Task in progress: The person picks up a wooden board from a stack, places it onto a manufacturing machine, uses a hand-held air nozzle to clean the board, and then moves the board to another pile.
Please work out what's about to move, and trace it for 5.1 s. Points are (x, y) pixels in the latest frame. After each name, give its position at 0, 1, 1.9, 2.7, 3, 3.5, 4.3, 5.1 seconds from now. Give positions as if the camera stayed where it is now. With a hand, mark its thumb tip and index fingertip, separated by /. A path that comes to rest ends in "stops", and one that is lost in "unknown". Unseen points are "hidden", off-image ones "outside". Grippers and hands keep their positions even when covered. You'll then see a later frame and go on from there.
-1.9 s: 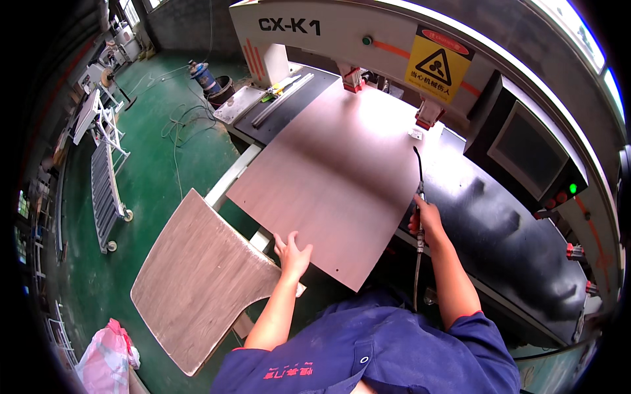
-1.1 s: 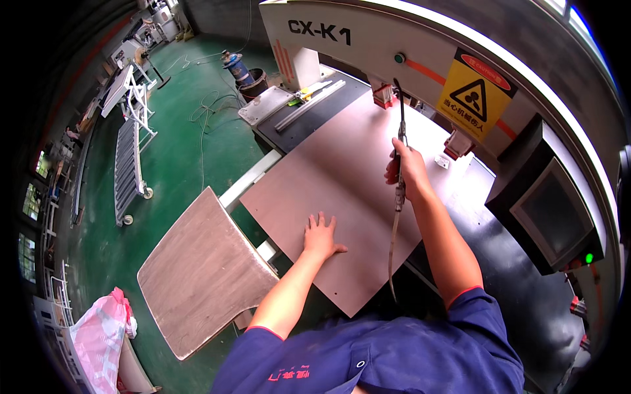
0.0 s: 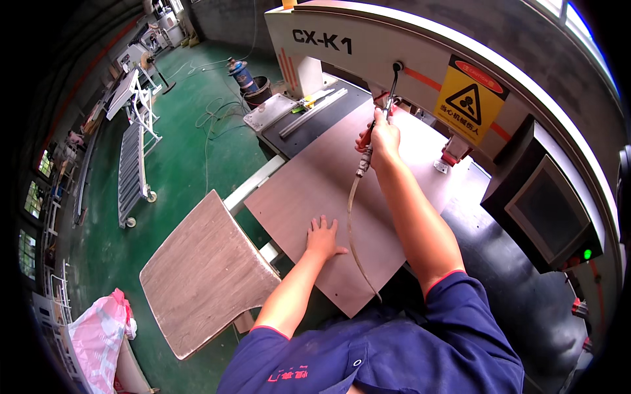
air blow gun with hose: (383, 116) (434, 265) (364, 351) (358, 363) (362, 362) (362, 363) (368, 361) (367, 359)
left hand: (345, 253)/(334, 220) (345, 250)/(333, 217) (301, 267)/(295, 247) (300, 266)/(291, 246) stops
right hand: (379, 109)/(371, 126) (431, 261)/(425, 275) (357, 354)/(359, 362) (353, 367)/(355, 374) (356, 367)/(358, 374) stops

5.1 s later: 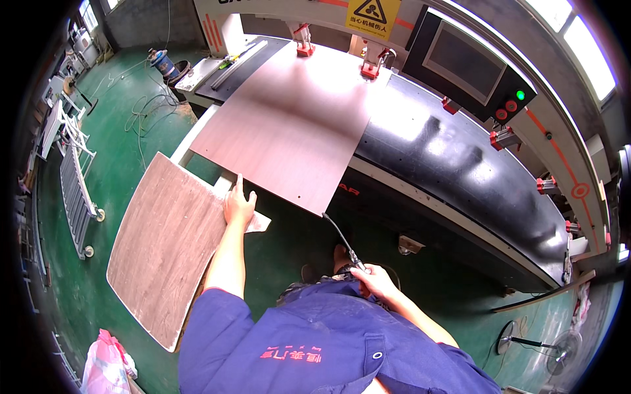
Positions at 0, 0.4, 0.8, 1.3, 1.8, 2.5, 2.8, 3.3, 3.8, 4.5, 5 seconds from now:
pinkish-brown wooden board: (296, 118) (296, 118) (296, 118) (296, 118) (296, 118) (296, 118) (296, 118) (295, 116) (290, 121) (269, 163) (265, 200)
air blow gun with hose: (357, 261) (375, 248) (415, 239) (379, 237) (372, 238) (375, 250) (377, 247) (382, 217) (398, 169) (394, 141) (375, 122)
left hand: (253, 194)/(240, 174) (253, 193)/(240, 174) (253, 194)/(240, 174) (253, 194)/(239, 175) (253, 194)/(240, 174) (254, 194)/(240, 175) (254, 195)/(240, 176) (271, 184)/(248, 183) (270, 178)/(272, 185) (224, 247)/(224, 249) (210, 304)/(221, 311)
right hand: (353, 270)/(359, 280) (369, 254)/(371, 266) (408, 237)/(405, 252) (375, 242)/(375, 256) (366, 243)/(368, 256) (368, 254)/(372, 269) (371, 251)/(374, 265) (376, 221)/(379, 238) (391, 173)/(392, 192) (390, 139)/(392, 153) (370, 124)/(374, 136)

